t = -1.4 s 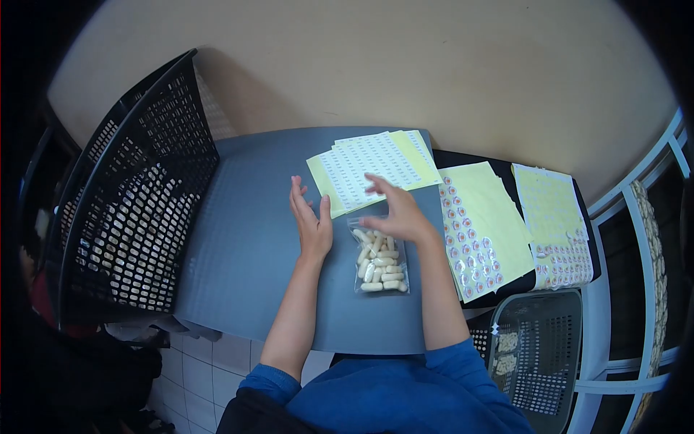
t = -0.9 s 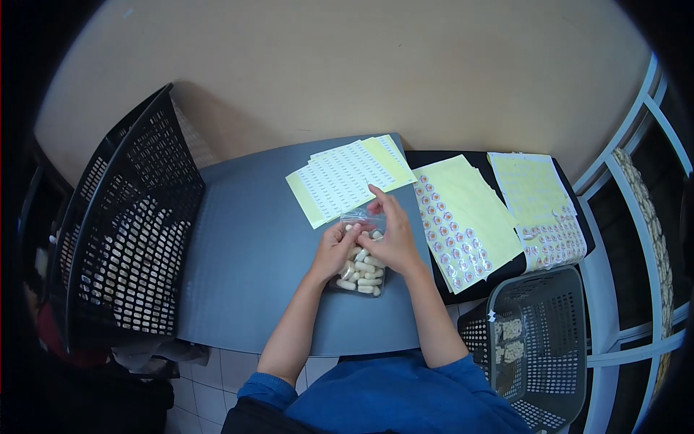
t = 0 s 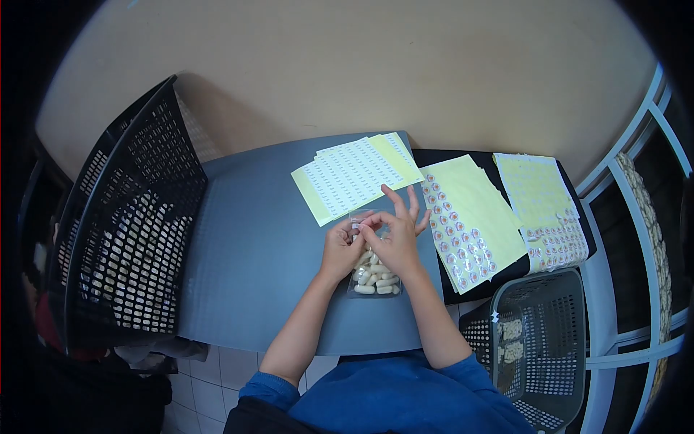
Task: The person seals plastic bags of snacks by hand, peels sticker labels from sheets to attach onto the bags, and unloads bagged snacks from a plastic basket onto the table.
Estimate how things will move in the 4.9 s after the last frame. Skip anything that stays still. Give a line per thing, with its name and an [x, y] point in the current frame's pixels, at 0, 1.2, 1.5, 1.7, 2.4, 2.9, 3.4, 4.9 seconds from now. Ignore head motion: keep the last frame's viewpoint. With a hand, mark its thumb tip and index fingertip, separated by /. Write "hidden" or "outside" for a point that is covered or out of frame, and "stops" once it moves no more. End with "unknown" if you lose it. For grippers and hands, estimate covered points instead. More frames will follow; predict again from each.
clear zip bag of white stick snacks: [374, 266] [373, 249] stops
small white label: [356, 226] [345, 222] stops
left hand: [368, 227]/[372, 214] [356, 219]/[333, 189] [483, 250]/[482, 222] [476, 255]/[471, 219] unknown
right hand: [364, 227]/[369, 232] [490, 240]/[492, 233] [479, 244]/[483, 233] [479, 244]/[483, 233] [480, 237]/[480, 231] [481, 241]/[481, 231] [480, 234]/[480, 232] [481, 235]/[481, 235]

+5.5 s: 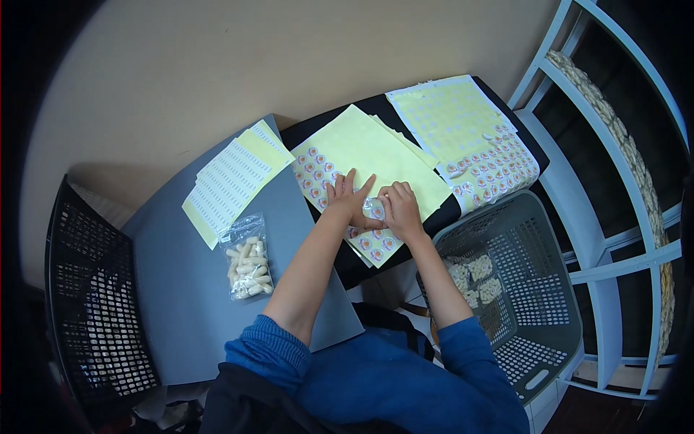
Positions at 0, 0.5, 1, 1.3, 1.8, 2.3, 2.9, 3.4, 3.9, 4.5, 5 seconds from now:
clear zip bag of white stick snacks: [247, 260] [247, 260] [247, 260] [251, 271] [240, 228] [230, 229] [223, 228] [222, 224] [223, 226] [227, 225] [221, 229]
round pink and orange sticker: [383, 202] [402, 179] [404, 176] [399, 172] [405, 164] [258, 199] [231, 229] [230, 229] [230, 233] [235, 232] [229, 234]
right hand: [383, 198]/[384, 196] [407, 179]/[405, 180] [408, 175]/[408, 175] [402, 172]/[403, 173] [405, 160]/[407, 162] [262, 198]/[263, 194] [235, 230]/[240, 227] [233, 232]/[238, 229] [232, 238]/[240, 231] [240, 231]/[249, 228] [233, 239]/[245, 210]

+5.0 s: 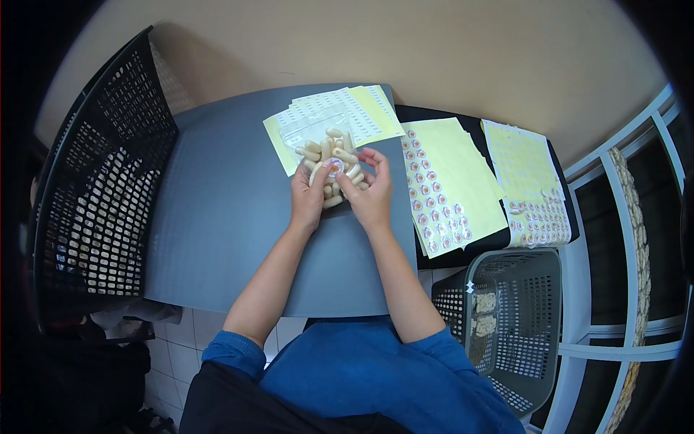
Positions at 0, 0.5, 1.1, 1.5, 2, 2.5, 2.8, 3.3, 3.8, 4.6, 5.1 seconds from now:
clear zip bag of white stick snacks: [329, 158] [341, 161] [513, 314] hidden hidden hidden hidden hidden hidden hidden hidden
black perforated plastic basket: [101, 193] [101, 193] [101, 193] [101, 193] [101, 193] [101, 193] [101, 193] [101, 193] [105, 232] stops
clear bags of white stick snacks: hidden hidden hidden hidden hidden hidden hidden hidden hidden [35, 224] [54, 224]
left hand: [327, 162]/[326, 152] [339, 175]/[323, 147] [341, 176]/[332, 153] [337, 176]/[335, 157] [327, 166]/[334, 154] [198, 304]/[200, 293] [129, 347]/[123, 340] unknown
right hand: [341, 173]/[365, 153] [349, 168]/[365, 152] [514, 320]/[515, 322] [508, 292]/[513, 291] [434, 290]/[436, 289] [326, 319]/[316, 310] [163, 269]/[148, 256] unknown

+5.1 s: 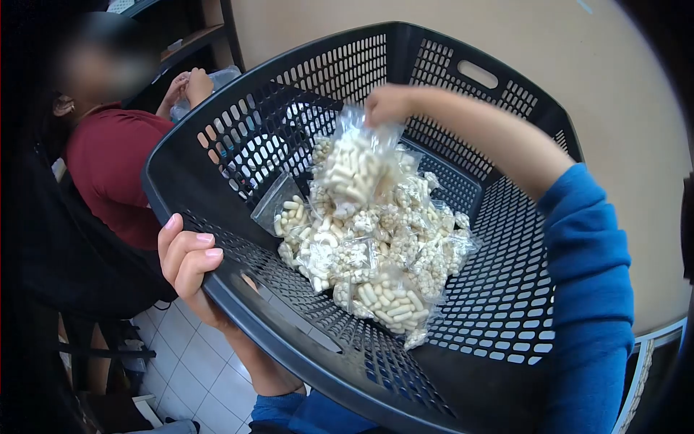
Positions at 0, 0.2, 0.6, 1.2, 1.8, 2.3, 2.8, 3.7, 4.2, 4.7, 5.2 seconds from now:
black perforated plastic basket: [374, 228] [381, 230] [386, 233] [391, 237] [378, 235] [378, 239] [374, 230] [367, 228] [373, 234] [373, 255] [417, 285]
clear bags of white stick snacks: [356, 163] [422, 53] [615, 138] [508, 276] hidden hidden hidden hidden hidden hidden hidden
bunch of clear snack bags: [308, 235] [308, 235] [308, 235] [308, 235] [308, 235] [308, 235] [310, 230] [267, 263] [255, 211] [345, 66] [630, 181]
left hand: [237, 280]/[213, 255] [237, 269]/[210, 247] [239, 274]/[212, 246] [242, 264]/[206, 241] [239, 258]/[211, 251] [243, 274]/[214, 255] [248, 276]/[215, 262] [254, 265]/[217, 257] [244, 262]/[217, 252] [234, 276]/[208, 250] unknown
right hand: [374, 123]/[373, 121] [437, 30]/[438, 26] [639, 154]/[634, 151] [533, 274]/[534, 265] [330, 193]/[325, 182] [337, 234]/[306, 208] [318, 256]/[308, 200] [322, 260]/[300, 223] [310, 198]/[289, 164] [367, 64]/[342, 32] [643, 195]/[636, 165]

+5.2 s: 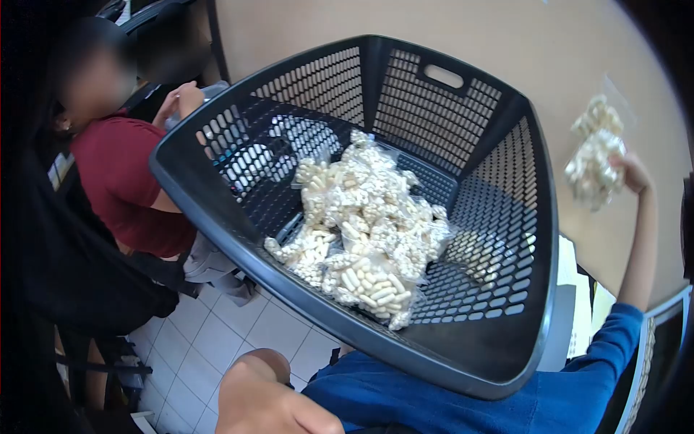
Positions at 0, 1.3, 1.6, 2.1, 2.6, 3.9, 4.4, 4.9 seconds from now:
black perforated plastic basket: [369, 212] hidden [355, 191] [340, 189] [342, 182] [337, 188] [405, 216] [421, 212]
clear bag of white snacks: [314, 190] [314, 190] [314, 190] [314, 190] [313, 177] [354, 67] [592, 111] [513, 278]

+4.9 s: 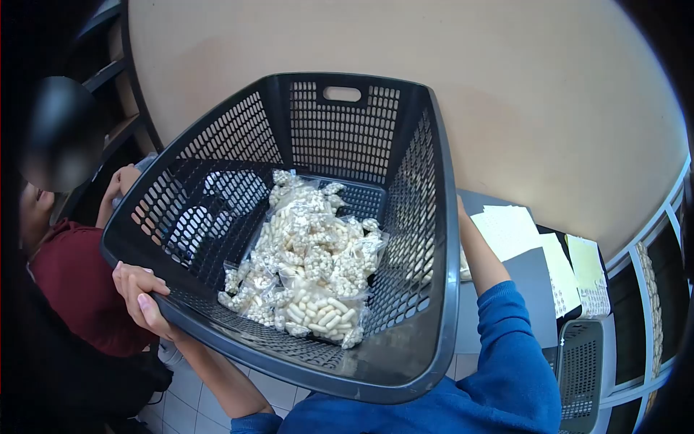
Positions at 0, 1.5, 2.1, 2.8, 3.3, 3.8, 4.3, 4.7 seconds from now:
black perforated plastic basket: [301, 239] [234, 231] [234, 229] [263, 239] [299, 245] [282, 242] [243, 238] [217, 233]
clear bag of white stick snacks: [280, 230] [284, 240] [308, 216] [430, 18] [476, 189] hidden hidden hidden
left hand: [144, 297]/[156, 289] [151, 309]/[167, 297] [146, 310]/[165, 295] [149, 306]/[160, 290] [150, 305]/[158, 291] [151, 300]/[160, 290] [147, 304]/[160, 291] [144, 312]/[164, 294]
right hand: [431, 195]/[438, 193] [286, 236]/[258, 232] [304, 220]/[301, 208] outside/[425, 9] [461, 167]/[461, 176] [457, 144]/[465, 153] [272, 37]/[280, 35] [300, 187]/[282, 158]

